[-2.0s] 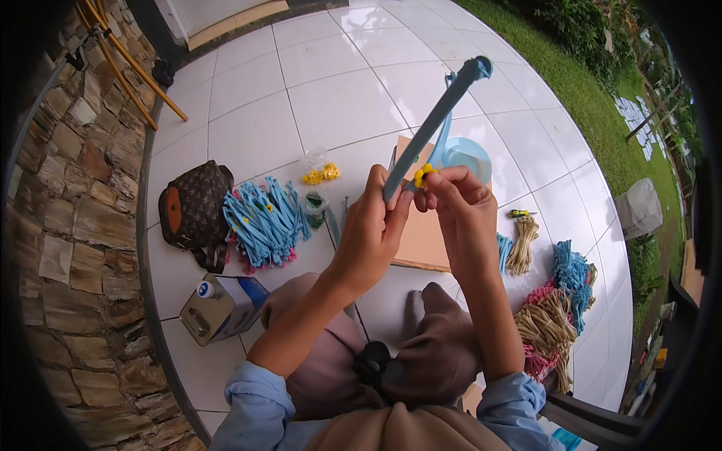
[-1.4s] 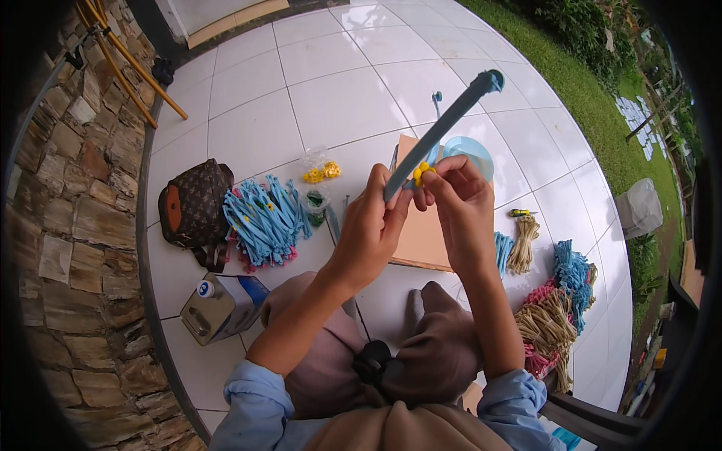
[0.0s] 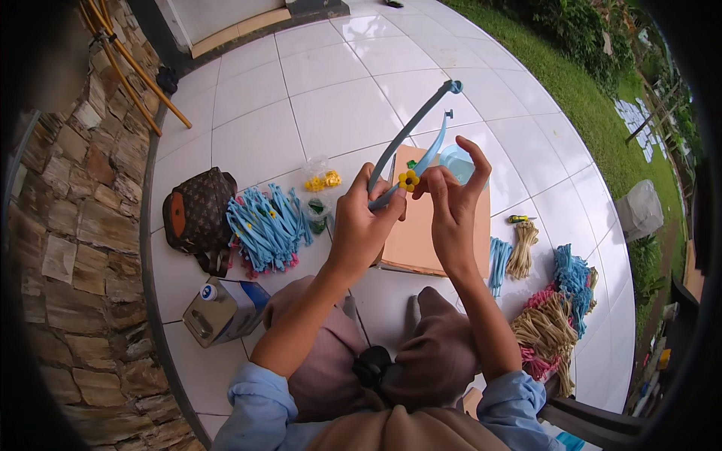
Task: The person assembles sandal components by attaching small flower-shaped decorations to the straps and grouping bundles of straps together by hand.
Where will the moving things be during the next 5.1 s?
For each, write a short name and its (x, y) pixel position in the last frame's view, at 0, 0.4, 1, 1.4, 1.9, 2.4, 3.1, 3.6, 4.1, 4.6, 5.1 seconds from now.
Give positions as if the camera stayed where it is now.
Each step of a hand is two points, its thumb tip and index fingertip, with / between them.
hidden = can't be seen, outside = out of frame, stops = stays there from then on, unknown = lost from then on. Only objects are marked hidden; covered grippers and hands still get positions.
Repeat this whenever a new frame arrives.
light blue sandal strap: (393, 163) (388, 159) (369, 261) (429, 297) (529, 210) (527, 216) (505, 225) (480, 221) stops
yellow flower decoration: (408, 179) (399, 172) (382, 249) hidden hidden hidden hidden (489, 226) hidden hidden hidden
left hand: (405, 191)/(388, 186) (382, 187)/(370, 187) (334, 201)/(317, 163) (419, 256)/(454, 242) (534, 222)/(537, 200) (502, 178)/(499, 158) (447, 212)/(464, 207) (423, 215)/(448, 216) (422, 216)/(447, 216) (435, 229)/(452, 216) (443, 231)/(466, 218)
right hand: (416, 176)/(451, 145) (427, 172)/(448, 143) (363, 220)/(346, 181) (446, 245)/(430, 225) (521, 245)/(537, 220) (526, 252)/(534, 232) (516, 225)/(525, 216) (490, 219)/(495, 211) (488, 219)/(492, 212) (485, 219)/(495, 198) (489, 225)/(497, 206)

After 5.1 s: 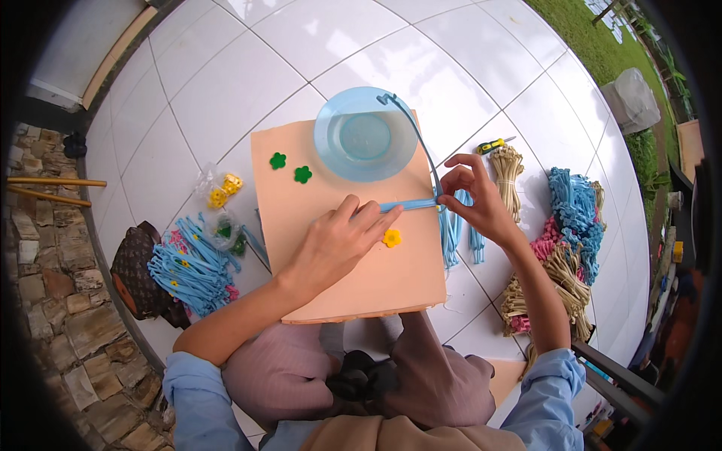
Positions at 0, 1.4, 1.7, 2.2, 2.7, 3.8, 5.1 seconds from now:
light blue sandal strap: (422, 203) (420, 203) (420, 204) (415, 201) (420, 201) (423, 202) (96, 360)
left hand: (367, 234)/(397, 206) (372, 228)/(404, 205) (378, 234)/(401, 207) (378, 235)/(398, 206) (377, 235)/(398, 205) (368, 227)/(384, 202) (113, 374)/(93, 338)
right hand: (441, 198)/(449, 166) (436, 196)/(375, 141) (448, 196)/(417, 197) (449, 199)/(416, 203) (451, 202)/(417, 203) (447, 200)/(438, 183) (100, 354)/(59, 333)

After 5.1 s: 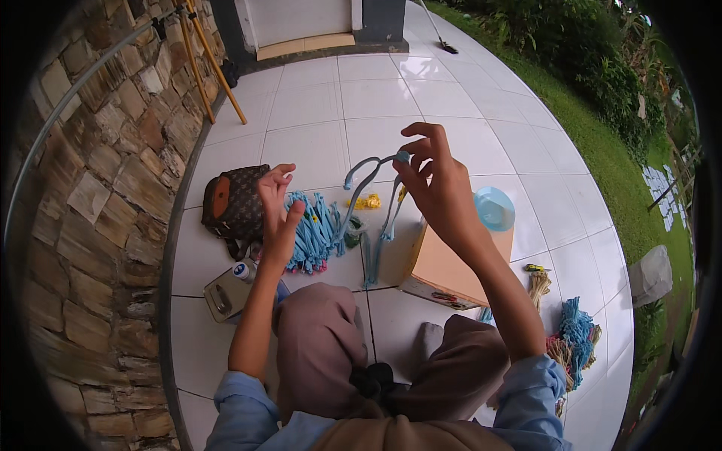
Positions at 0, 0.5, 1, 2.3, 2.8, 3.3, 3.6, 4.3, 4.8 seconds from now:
light blue sandal strap: (372, 169) (353, 257) (378, 237) hidden hidden hidden hidden (380, 244) (380, 244)
light blue sandal strap: hidden hidden hidden (454, 221) (440, 239) (435, 243) (449, 252) (451, 248) (416, 201)
left hand: (308, 195)/(296, 168) (359, 232)/(363, 236) (380, 251)/(366, 242) (426, 222)/(414, 219) (417, 203)/(429, 228) (442, 230)/(426, 250) (444, 245)/(425, 264) (453, 266)/(443, 265) (416, 202)/(418, 216)
right hand: (403, 169)/(413, 137) (365, 226)/(378, 218) (383, 264)/(397, 251) (487, 231)/(534, 205) (517, 251)/(559, 227) (519, 237)/(558, 217) (512, 233)/(552, 214) (524, 213)/(550, 202) (461, 221)/(468, 195)

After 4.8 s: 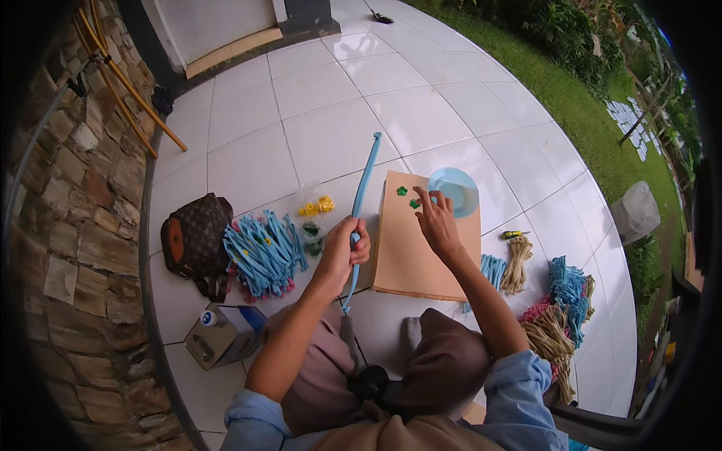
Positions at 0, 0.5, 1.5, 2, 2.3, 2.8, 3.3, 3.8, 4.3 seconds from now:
light blue sandal strap: (357, 214) (381, 208) (386, 212) (408, 198) (409, 196) (408, 194) (406, 193) (412, 194) (419, 195)
green flower decoration: (414, 203) (418, 198) (403, 224) (399, 210) stops
left hand: (357, 215)/(363, 231) (386, 211)/(388, 225) (398, 227)/(399, 232) (392, 216)/(398, 231) (392, 215)/(398, 231) (391, 215)/(395, 230) (393, 217)/(397, 230) (394, 219)/(398, 232) (396, 218)/(396, 239)
right hand: (419, 213)/(421, 185) (423, 201)/(426, 177) (407, 227)/(433, 189) (407, 209)/(438, 189) (406, 207)/(443, 194) (409, 205)/(446, 196) (406, 205)/(444, 197) (408, 205)/(437, 185) (403, 208)/(440, 177)

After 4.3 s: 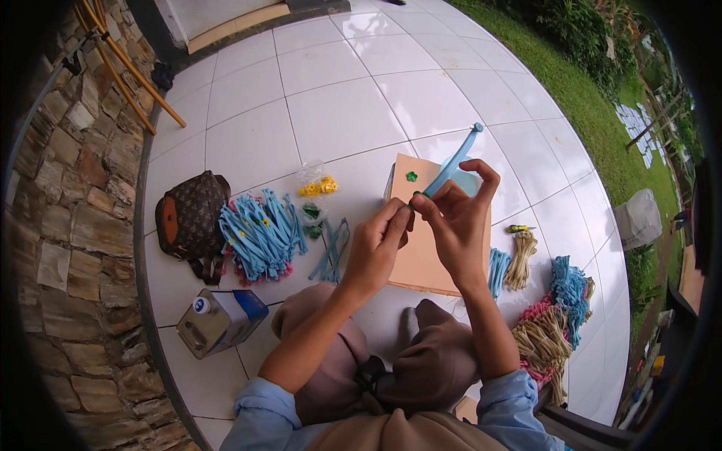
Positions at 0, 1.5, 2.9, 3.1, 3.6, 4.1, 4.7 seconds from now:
light blue sandal strap: (434, 184) (295, 225) hidden hidden hidden hidden hidden
light blue sandal strap: hidden hidden (289, 183) (292, 166) (365, 206) (409, 222) (378, 218)
left hand: (407, 208)/(405, 230) (285, 213)/(286, 216) (268, 166)/(285, 158) (253, 147)/(277, 121) (325, 195)/(272, 157) (371, 226)/(357, 216) (361, 231)/(329, 227)
right hand: (417, 197)/(458, 165) (289, 226)/(306, 202) (344, 201)/(367, 151) (343, 232)/(367, 144) (429, 233)/(445, 193) (471, 232)/(527, 190) (476, 224)/(542, 182)

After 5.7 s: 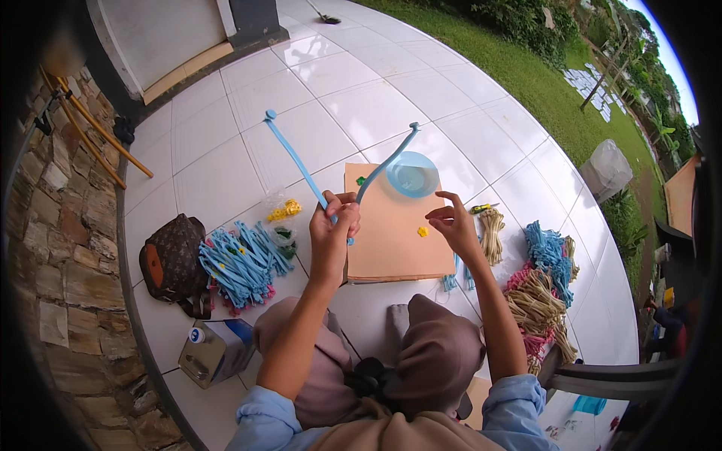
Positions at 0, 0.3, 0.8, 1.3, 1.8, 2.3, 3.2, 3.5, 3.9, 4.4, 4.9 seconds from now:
light blue sandal strap: (342, 209) (359, 209) (381, 206) (373, 207) (365, 182) (374, 179) (355, 213) (355, 212) (354, 212) (360, 211) (362, 209)
yellow flower decoration: (422, 231) (421, 235) (414, 225) (404, 229) (425, 193) (406, 196) (391, 189) (390, 192) (394, 188) (386, 194) (385, 194)
left hand: (355, 205)/(333, 216) (374, 205)/(355, 217) (402, 221)/(378, 220) (400, 222)/(369, 219) (374, 195)/(371, 191) (381, 201)/(375, 196) (381, 204)/(360, 220) (381, 206)/(357, 221) (385, 203)/(355, 220) (392, 205)/(360, 221) (384, 200)/(355, 215)
right hand: (430, 220)/(439, 191) (422, 244)/(428, 214) (416, 240)/(432, 200) (416, 252)/(407, 235) (429, 202)/(463, 177) (413, 198)/(445, 179) (400, 191)/(436, 185) (396, 194)/(429, 186) (389, 189)/(431, 167) (391, 193)/(428, 171) (408, 194)/(437, 171)

